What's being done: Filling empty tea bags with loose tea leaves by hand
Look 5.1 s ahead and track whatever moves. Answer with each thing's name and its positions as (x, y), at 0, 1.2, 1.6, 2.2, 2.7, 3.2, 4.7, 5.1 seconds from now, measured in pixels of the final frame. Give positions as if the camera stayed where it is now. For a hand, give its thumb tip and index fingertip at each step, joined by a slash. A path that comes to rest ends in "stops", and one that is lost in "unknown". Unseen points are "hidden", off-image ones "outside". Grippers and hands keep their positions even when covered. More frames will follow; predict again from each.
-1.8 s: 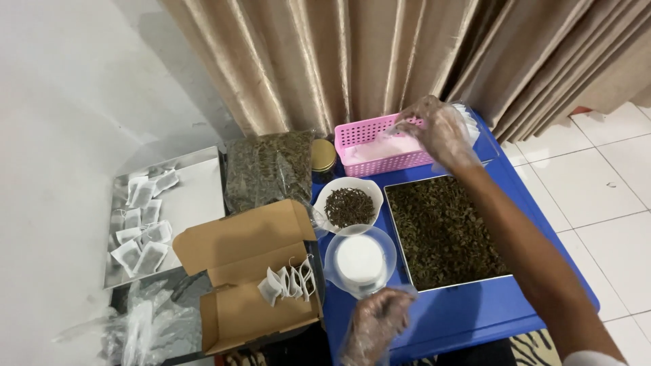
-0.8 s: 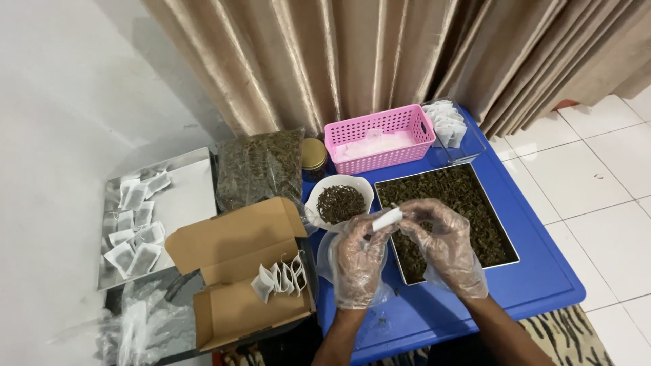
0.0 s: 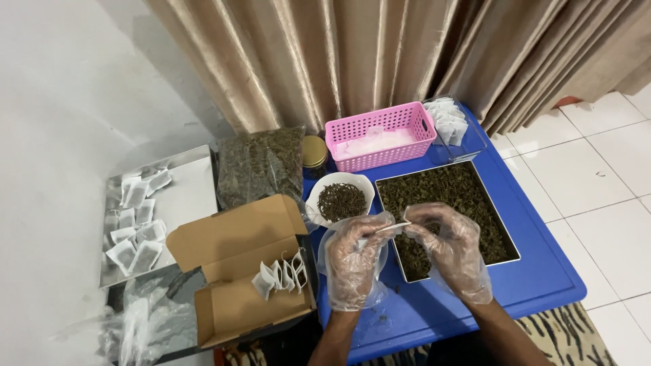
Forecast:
white drawstring tea bag: (393, 227) (396, 229) (396, 233) (396, 234) (399, 233) (397, 232) (401, 240) (400, 243)
left hand: (394, 237)/(386, 221) (387, 230)/(383, 223) (394, 234)/(385, 225) (341, 268)/(339, 274) (357, 245)/(369, 224) (385, 231)/(381, 219) (399, 248)/(384, 229) (397, 246)/(387, 232)
right hand: (411, 230)/(410, 217) (402, 234)/(408, 222) (407, 229)/(413, 218) (401, 237)/(409, 223) (409, 233)/(408, 225) (402, 244)/(398, 231) (405, 256)/(402, 239) (414, 254)/(405, 231)

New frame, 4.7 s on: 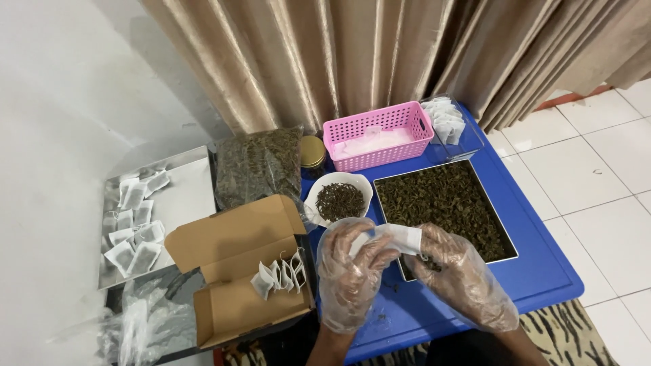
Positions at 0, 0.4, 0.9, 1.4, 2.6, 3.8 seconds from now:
white drawstring tea bag: (401, 239) (399, 242) (403, 246) (401, 246) (386, 263) (378, 263)
left hand: (399, 246)/(384, 227) (396, 244)/(387, 231) (398, 248)/(391, 242) (400, 250)/(392, 233) (379, 268)/(375, 264) (372, 272)/(368, 268)
right hand: (405, 254)/(401, 237) (414, 252)/(404, 229) (412, 256)/(404, 238) (419, 262)/(413, 248) (415, 256)/(406, 224) (430, 210)/(427, 204)

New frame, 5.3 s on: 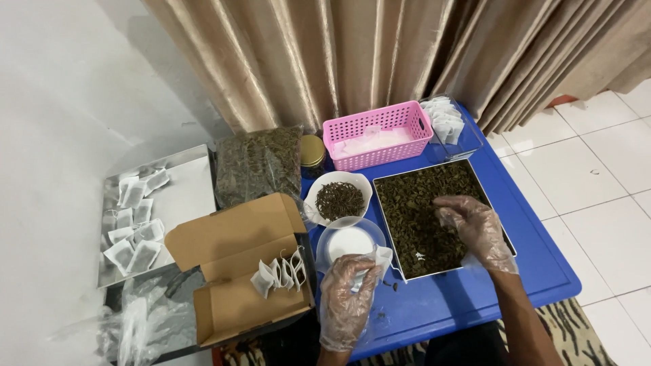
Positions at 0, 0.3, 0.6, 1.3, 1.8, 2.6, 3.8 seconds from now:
white drawstring tea bag: (382, 259) (384, 258) (386, 252) (395, 244) (377, 250) (387, 246) (396, 240)
left hand: (377, 268)/(372, 266) (378, 266)/(374, 265) (381, 262)/(378, 260) (374, 258)/(372, 242) (379, 258)/(369, 253) (383, 255)/(377, 249) (394, 246)/(389, 242)
right hand: (442, 211)/(437, 203) (447, 208)/(444, 198) (444, 214)/(437, 206) (414, 244)/(408, 235) (430, 229)/(423, 215) (430, 217)/(427, 207) (411, 237)/(408, 227)

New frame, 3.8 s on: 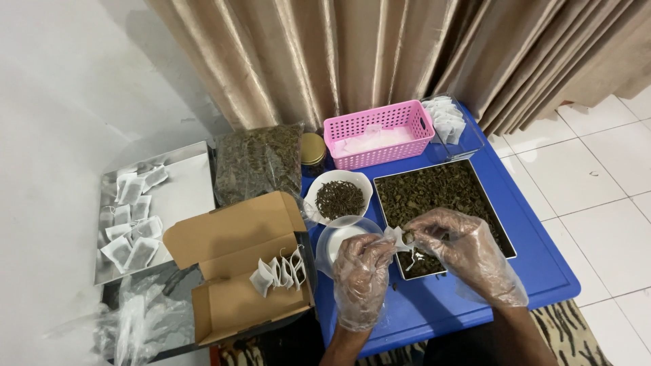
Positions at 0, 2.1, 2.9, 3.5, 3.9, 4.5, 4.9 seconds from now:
white drawstring tea bag: (396, 240) (402, 244) (405, 241) (392, 246) (389, 253) (395, 237) (393, 240)
left hand: (394, 247)/(389, 242) (396, 243)/(391, 234) (397, 247)/(391, 233) (381, 249)/(378, 241) (379, 259)/(374, 255) (382, 248)/(378, 242) (387, 247)/(382, 241)
right hand: (412, 238)/(409, 227) (425, 247)/(413, 238) (419, 246)/(424, 230) (416, 223)/(408, 217) (409, 216)/(398, 220) (415, 233)/(410, 225) (406, 241)/(403, 233)

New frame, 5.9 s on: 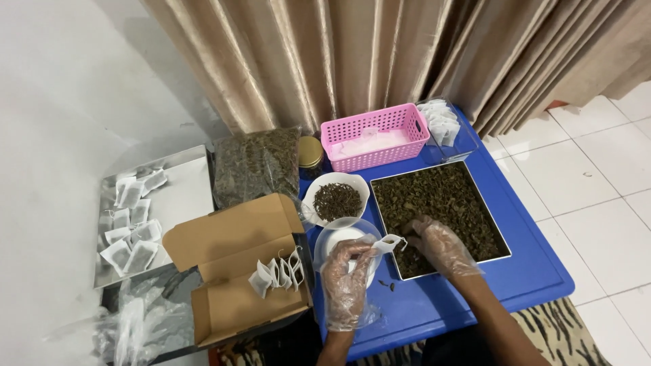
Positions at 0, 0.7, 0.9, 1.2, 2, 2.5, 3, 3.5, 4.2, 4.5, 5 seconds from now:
white drawstring tea bag: (387, 244) (388, 247) (390, 247) (393, 244) (401, 236) (400, 239) (400, 240) (400, 243) (403, 246) stops
left hand: (376, 253)/(372, 246) (376, 256)/(372, 250) (379, 256)/(374, 250) (383, 254)/(378, 249) (391, 245)/(387, 241) stops
right hand: (408, 241)/(405, 232) (412, 231)/(406, 225) (422, 226)/(410, 219) (432, 223)/(419, 213) (430, 227)/(420, 218) (415, 233)/(407, 222) (417, 230)/(408, 221) (417, 242)/(410, 229) (420, 243)/(415, 231) (417, 245)/(418, 237) (413, 257)/(411, 240)

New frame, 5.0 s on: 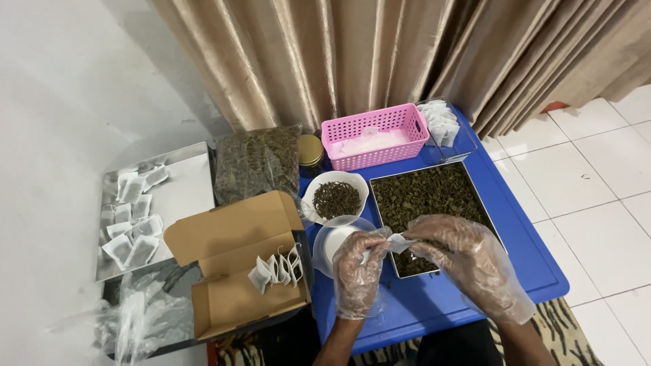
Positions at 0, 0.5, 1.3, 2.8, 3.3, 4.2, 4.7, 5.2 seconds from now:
white drawstring tea bag: (399, 243) (401, 242) (399, 246) (403, 242) (385, 240) (390, 241) (391, 240) (397, 242)
left hand: (390, 244)/(385, 239) (396, 242)/(393, 234) (393, 243)/(391, 237) (392, 244)/(390, 238) (372, 243)/(369, 240) (377, 244)/(375, 242) (378, 243)/(375, 242) (386, 243)/(382, 241)
right hand: (409, 252)/(408, 235) (411, 251)/(413, 240) (414, 250)/(417, 236) (415, 249)/(415, 234) (413, 243)/(404, 225) (423, 223)/(420, 217) (432, 215)/(429, 206) (412, 237)/(412, 228)

